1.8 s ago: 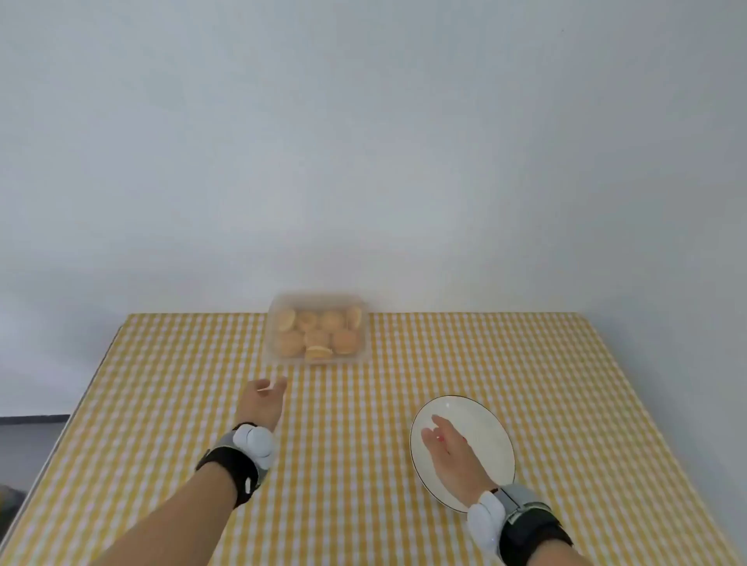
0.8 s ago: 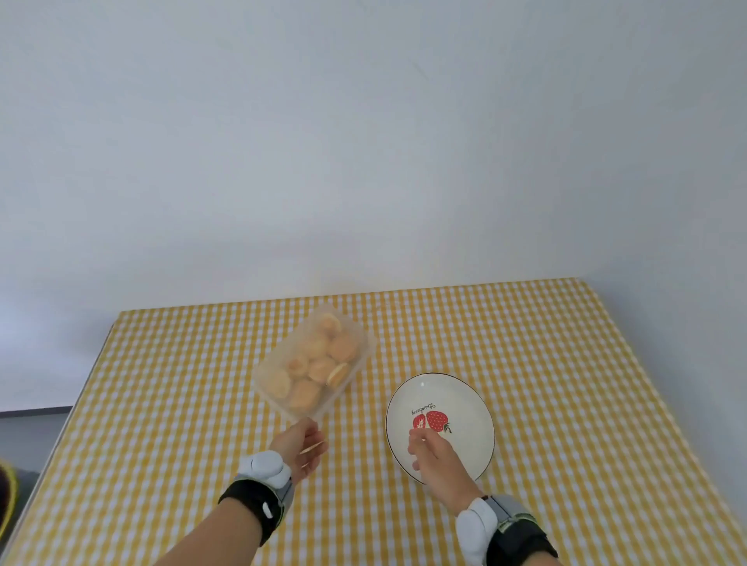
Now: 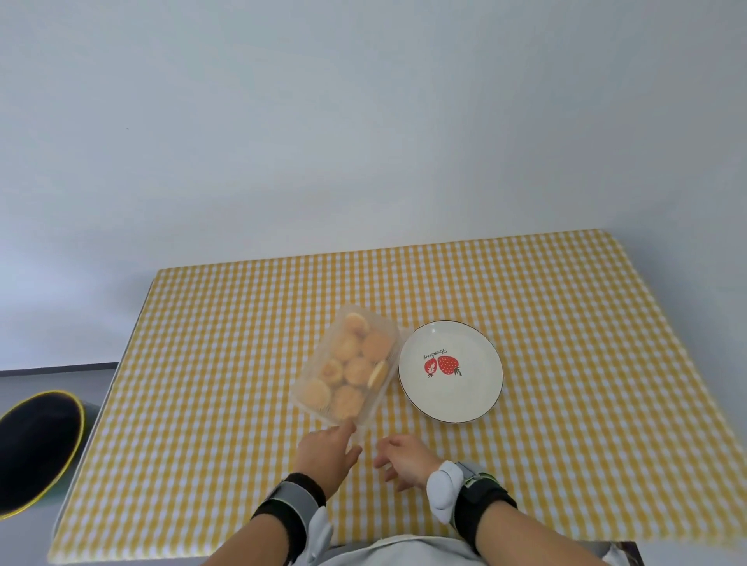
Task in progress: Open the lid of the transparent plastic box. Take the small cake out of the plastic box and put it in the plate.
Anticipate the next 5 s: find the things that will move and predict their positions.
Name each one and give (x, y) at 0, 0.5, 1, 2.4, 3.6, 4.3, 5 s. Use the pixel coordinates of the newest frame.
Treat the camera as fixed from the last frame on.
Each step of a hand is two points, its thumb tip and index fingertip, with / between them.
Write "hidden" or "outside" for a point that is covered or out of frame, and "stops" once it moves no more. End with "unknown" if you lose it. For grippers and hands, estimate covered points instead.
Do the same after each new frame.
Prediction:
small round golden cake: (315, 393) (315, 393) (315, 393) (325, 396) (432, 382) stops
small round golden cake: (333, 371) (333, 371) (333, 371) (333, 371) (333, 371) (334, 376) (363, 368)
small round golden cake: (358, 371) (358, 371) (358, 371) (358, 371) (358, 371) (356, 371) (392, 356)
small round golden cake: (378, 375) (378, 375) (378, 375) (377, 372) (464, 383) (458, 382) (458, 382)
left hand: (362, 441)/(355, 424) (363, 425)/(360, 434) (335, 410)/(335, 420) (336, 401)/(322, 377) (429, 395)/(425, 369) (328, 390)/(336, 365) (367, 383)/(361, 362)
right hand: (380, 441)/(373, 450) (362, 433)/(361, 440) (370, 441)/(366, 453) (367, 381)/(379, 359) (452, 401)/(475, 378) (358, 380)/(352, 358) (387, 369)/(391, 349)

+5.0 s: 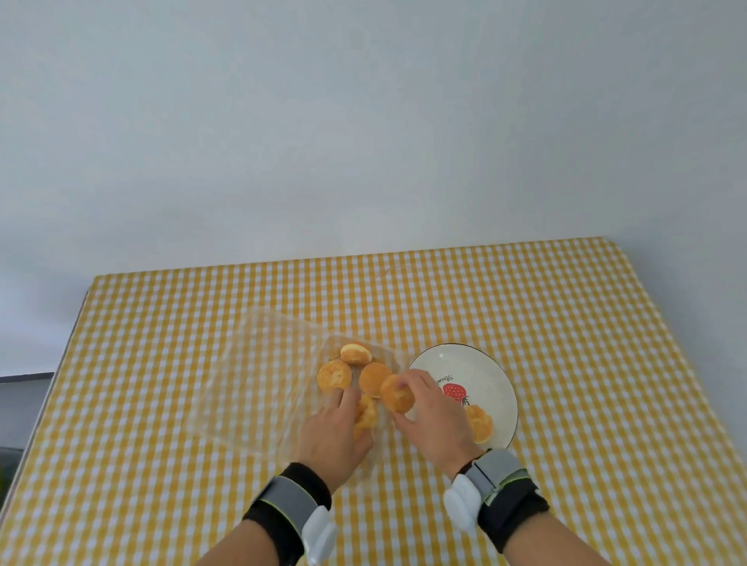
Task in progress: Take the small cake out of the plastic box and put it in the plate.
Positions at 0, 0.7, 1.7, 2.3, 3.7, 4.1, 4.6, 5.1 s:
small round golden cake: (365, 412) (432, 389) (422, 385) stops
small round golden cake: (334, 376) (334, 376) (340, 379) (442, 396) (462, 410) stops
small round golden cake: (356, 354) (356, 354) (356, 354) (356, 354) (347, 354) (349, 361) (487, 374) (484, 375)
small round golden cake: (346, 449) (346, 449) (346, 449) hidden (349, 448) (350, 454) (392, 406) (431, 400)
small round golden cake: (397, 393) (450, 371) stops
small round golden cake: (373, 378) (373, 378) (367, 386) (474, 382) (493, 404) stops
left hand: (369, 429)/(360, 401) (432, 401)/(426, 381) (336, 394)/(337, 371) (449, 414)/(442, 385) (349, 449)/(345, 416) (353, 463)/(345, 440) (404, 413)/(386, 394) (437, 396)/(425, 384)
right hand: (392, 410)/(395, 385) (451, 381)/(446, 365) (370, 395)/(371, 377) (460, 390)/(474, 366) (358, 362)/(348, 339) (348, 364)/(349, 350) (490, 371)/(500, 360) (491, 368)/(494, 367)

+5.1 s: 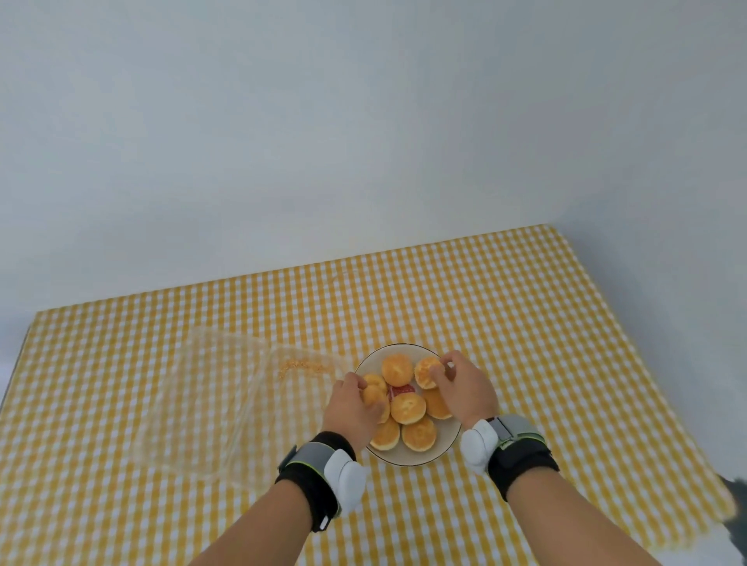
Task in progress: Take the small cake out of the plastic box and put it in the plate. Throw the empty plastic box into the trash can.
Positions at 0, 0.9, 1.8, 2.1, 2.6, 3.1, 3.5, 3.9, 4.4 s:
transparent plastic box with hinged lid: (288, 418) (288, 418) (257, 425) (255, 425) (263, 429) (260, 433) (217, 474) outside outside
left hand: (379, 399)/(368, 387) (362, 402)/(356, 375) (118, 399)/(119, 388) (185, 460)/(179, 447) (234, 512)/(184, 481) (188, 518)/(190, 510) outside outside outside
right hand: (434, 365)/(438, 363) (436, 412)/(432, 393) (280, 512)/(274, 485) (318, 421)/(316, 415) (314, 399)/(326, 386) (325, 448)/(323, 459) (296, 483)/(293, 495) (129, 565)/(133, 533) outside

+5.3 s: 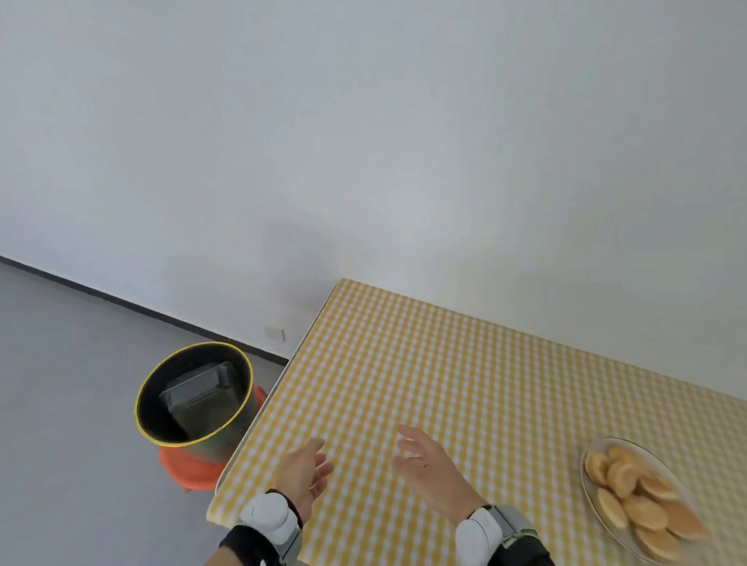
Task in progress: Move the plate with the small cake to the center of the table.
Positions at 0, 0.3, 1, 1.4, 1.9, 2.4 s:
white plate with strawberry print: (641, 502) (641, 502) (641, 502) (643, 502) (604, 423) (583, 378)
small round golden cake: (610, 508) (610, 508) (610, 508) (611, 510) (578, 431) (559, 382)
small round golden cake: (598, 468) (598, 468) (598, 468) (597, 467) (564, 399) (548, 358)
small round golden cake: (644, 512) (644, 512) (644, 512) (644, 513) (606, 430) (585, 385)
small round golden cake: (658, 487) (658, 487) (658, 487) (659, 486) (617, 410) (596, 367)
small round golden cake: (622, 477) (622, 477) (622, 477) (623, 479) (587, 406) (568, 364)
small round golden cake: (627, 460) (627, 460) (627, 460) (628, 460) (591, 393) (572, 352)
small round golden cake: (682, 520) (682, 520) (682, 520) (680, 520) (636, 432) (612, 385)
small round golden cake: (657, 541) (657, 541) (657, 541) (658, 544) (618, 452) (597, 403)
left hand: (321, 442)/(322, 448) (443, 478)/(440, 485) (644, 551)/(639, 565) (621, 542)/(621, 549) (582, 456)/(583, 460) (565, 411)/(568, 415)
right hand: (390, 454)/(395, 423) (543, 513)/(535, 484) outside (693, 564)/outside (653, 466)/(645, 471) (626, 418)/(614, 416)

